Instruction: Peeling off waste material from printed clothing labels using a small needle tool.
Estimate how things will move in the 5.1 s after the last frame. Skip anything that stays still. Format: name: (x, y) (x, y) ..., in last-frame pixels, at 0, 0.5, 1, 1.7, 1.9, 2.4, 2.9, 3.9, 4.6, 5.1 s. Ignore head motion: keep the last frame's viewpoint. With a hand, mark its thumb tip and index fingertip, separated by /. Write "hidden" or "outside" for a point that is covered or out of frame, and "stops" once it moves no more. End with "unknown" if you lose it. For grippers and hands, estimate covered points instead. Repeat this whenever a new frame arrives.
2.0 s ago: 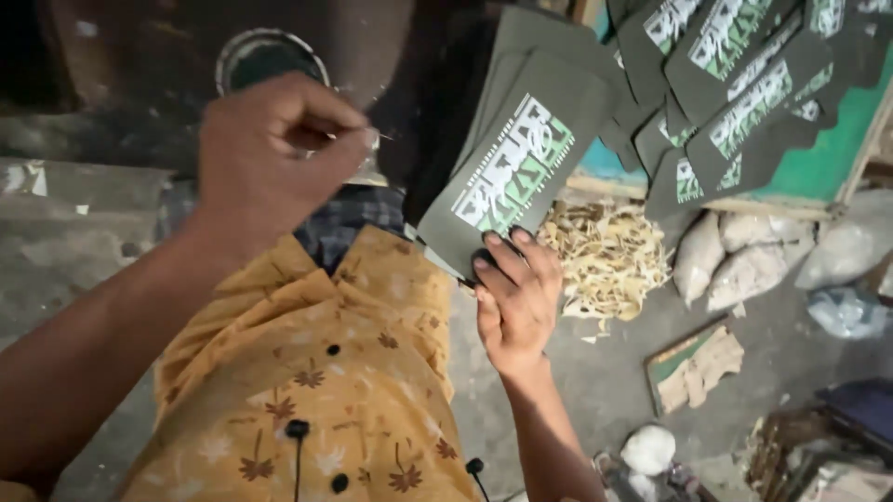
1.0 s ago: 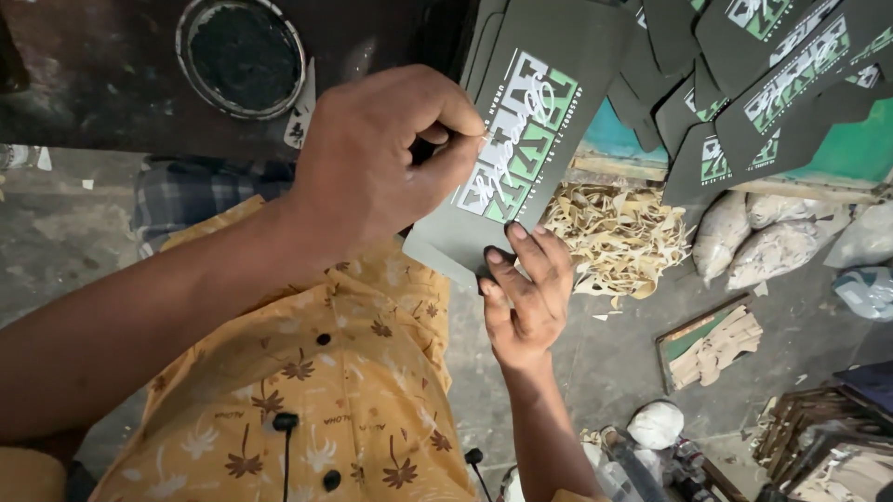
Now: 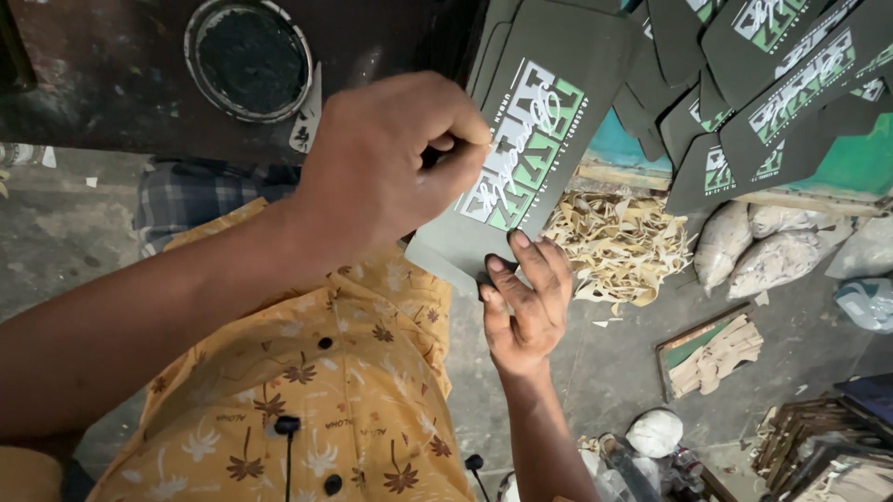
small metal needle tool: (493, 144) (492, 147) (492, 146) (522, 105) (524, 107) (554, 85) (529, 126) (485, 195) (482, 197) (479, 190)
left hand: (479, 147)/(464, 150) (479, 147)/(465, 150) (479, 147)/(470, 145) (503, 96)/(488, 105) (503, 105)/(488, 109) (532, 87)/(525, 87) (565, 94)/(560, 94) (475, 204)/(469, 194) (474, 194)/(465, 198) (471, 189)/(461, 188)

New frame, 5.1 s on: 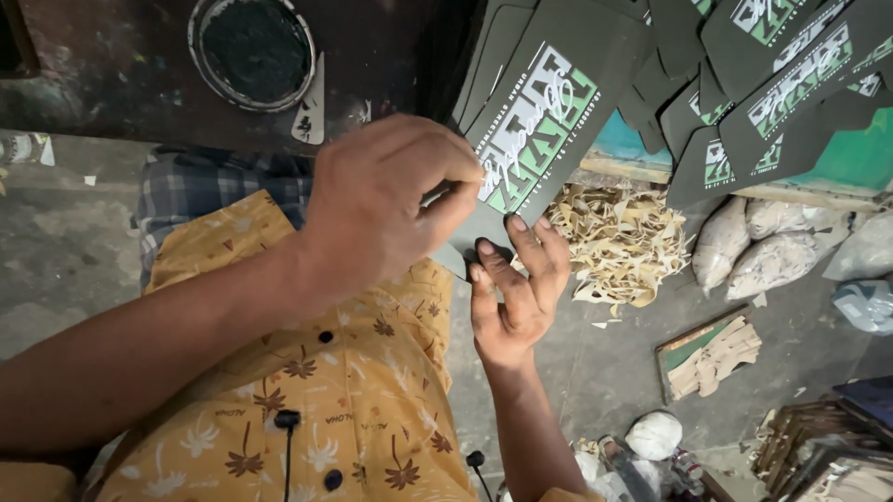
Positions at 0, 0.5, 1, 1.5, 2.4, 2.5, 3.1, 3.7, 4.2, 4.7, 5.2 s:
small metal needle tool: (484, 176) (246, 53) (351, 105) (488, 173) (486, 181) (484, 177) (483, 160) (483, 159) (457, 151) (430, 144) (481, 133)
dark green printed label: (536, 128) (495, 149) (492, 137) (534, 133) (537, 133) (537, 134) (538, 131) (538, 132) (567, 130) (695, 59) (785, 9)
left hand: (476, 176)/(466, 173) (231, 65)/(224, 57) (256, 78)/(242, 68) (478, 178)/(468, 175) (476, 182)/(463, 185) (476, 180)/(468, 178) (475, 165)/(464, 164) (471, 161)/(461, 165) (466, 148)/(450, 150) (419, 150)/(404, 141) (471, 135)/(458, 129)
right hand: (473, 266)/(483, 249) (484, 270)/(490, 254) (473, 273)/(486, 252) (471, 269)/(473, 250) (472, 268)/(473, 251) (473, 270)/(473, 250) (475, 270)/(473, 249) (471, 268)/(474, 250) (577, 278)/(589, 258) (859, 68)/(890, 45) (450, 282)/(516, 232)

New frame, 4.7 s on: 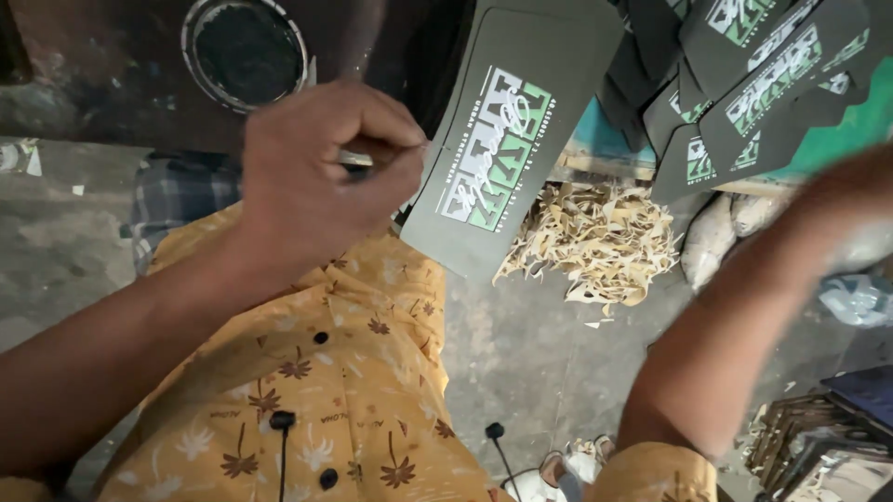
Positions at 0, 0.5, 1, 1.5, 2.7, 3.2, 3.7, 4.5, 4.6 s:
small metal needle tool: (431, 144) (479, 132) (501, 124) (502, 129) (360, 84) (563, 115) (562, 119) (490, 162) (486, 163)
dark green printed label: (636, 81) (751, 18) stops
dark green printed label: (500, 148) (500, 148) (514, 159) (515, 158) (501, 157) (540, 166) (542, 164) (529, 157) (521, 159)
left hand: (421, 150)/(407, 141) (470, 135)/(457, 129) (488, 123)/(474, 126) (488, 125)/(478, 126) (335, 75)/(321, 75) (546, 117)/(533, 113) (546, 116)/(534, 117) (485, 167)/(470, 160) (475, 170)/(468, 161)
right hand: (835, 71)/(863, 49) (451, 279)/(514, 229) (459, 282)/(491, 243) (457, 283)/(489, 244) (483, 298)/(477, 263) (476, 301)/(474, 271) (474, 300)/(473, 268) (480, 290)/(480, 263) (475, 292)/(477, 262)

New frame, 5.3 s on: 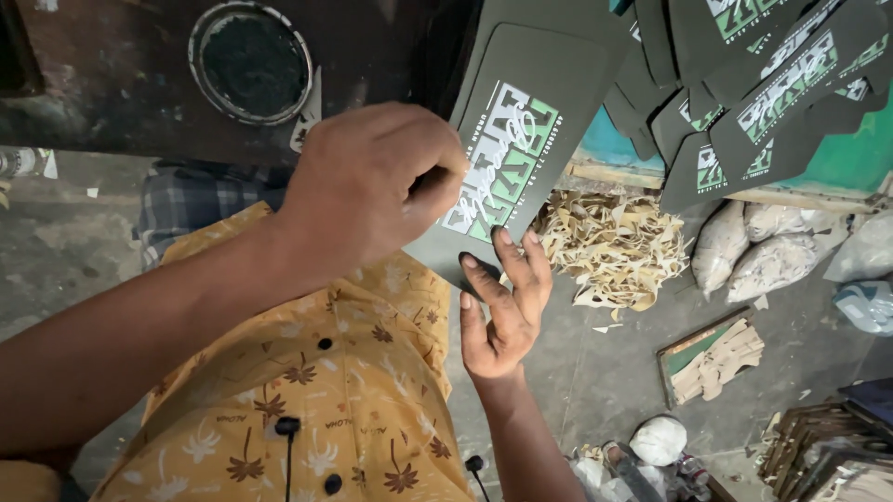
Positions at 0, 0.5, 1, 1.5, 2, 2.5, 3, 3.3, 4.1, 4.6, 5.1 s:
small metal needle tool: (469, 166) (401, 100) (259, 66) (438, 164) (470, 159) (470, 157) (465, 169) (467, 169) (457, 204) stops
left hand: (457, 168)/(449, 167) (383, 116)/(375, 114) (252, 81)/(238, 72) (427, 161)/(415, 150) (456, 162)/(448, 161) (459, 162)/(448, 158) (458, 169)/(445, 168) (454, 168)/(443, 169) (449, 207)/(440, 200) (446, 203)/(434, 202) (447, 206)/(435, 209)

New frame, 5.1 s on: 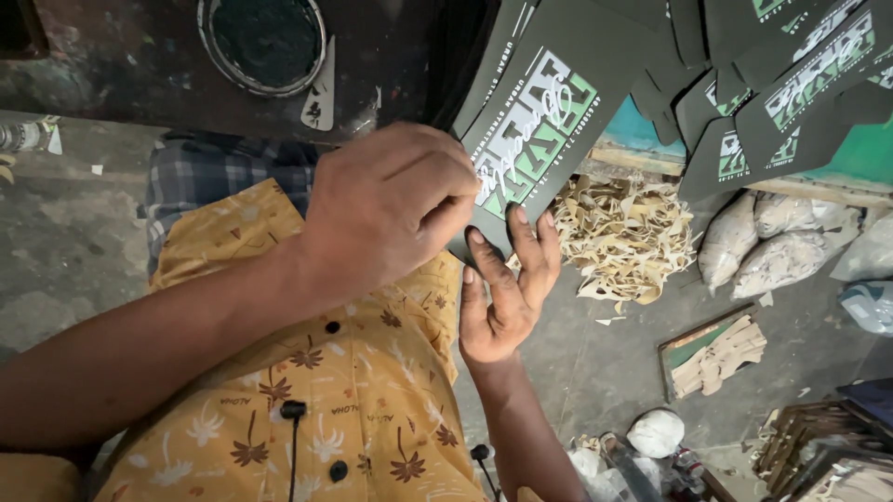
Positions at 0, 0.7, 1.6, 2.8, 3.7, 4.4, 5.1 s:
small metal needle tool: (481, 184) (482, 187) hidden (488, 159) (494, 175) (452, 166) (382, 156)
dark green printed label: (533, 132) (535, 133) (540, 142) (539, 130) (540, 128) (530, 128) outside
left hand: (471, 185)/(460, 187) (471, 187)/(462, 191) (253, 51)/(244, 48) (475, 167)/(465, 163) (486, 176)/(473, 174) (435, 162)/(418, 160) (358, 159)/(350, 148)
right hand: (470, 266)/(473, 237) (469, 267)/(474, 239) (478, 275)/(478, 248) (472, 266)/(476, 237) (473, 266)/(476, 237) (487, 270)/(490, 245) outside

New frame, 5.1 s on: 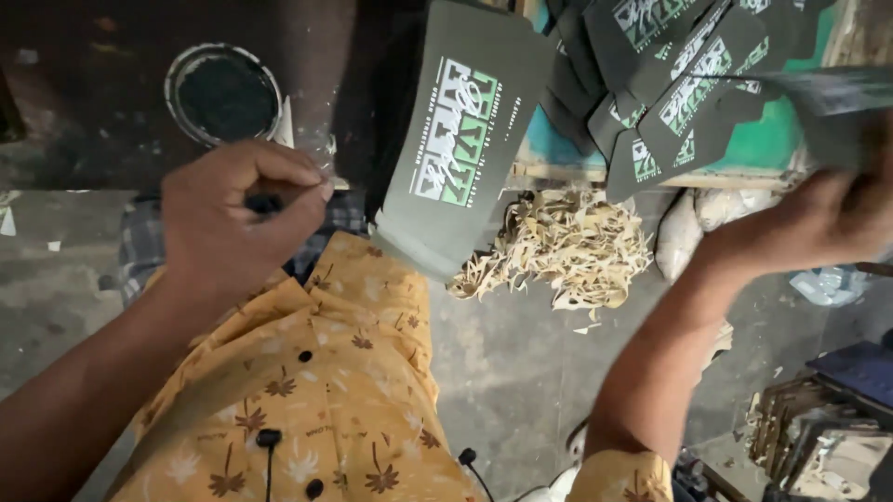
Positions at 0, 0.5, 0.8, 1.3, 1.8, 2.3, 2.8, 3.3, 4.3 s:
small metal needle tool: (338, 183) (355, 182) (417, 148) (429, 129) (428, 137) (425, 146) hidden hidden hidden
dark green printed label: (826, 105) (684, 111) stops
dark green printed label: (458, 134) (458, 134) (458, 134) (460, 137) (460, 137) (460, 132) (472, 138) (474, 141) (454, 153)
left hand: (317, 188)/(309, 179) (338, 184)/(325, 178) (403, 152)/(391, 149) (421, 133)/(409, 133) (420, 139)/(406, 136) (417, 149)/(405, 143) (435, 183)/(425, 167) (382, 154)/(379, 146) (253, 107)/(235, 105)
right hand: (850, 154)/(882, 121) (633, 211)/(651, 181) (428, 270)/(459, 219) (440, 265)/(447, 231) (439, 266)/(446, 232) (445, 270)/(448, 240) (453, 270)/(452, 238) (490, 265)/(486, 237) (453, 267)/(445, 245)

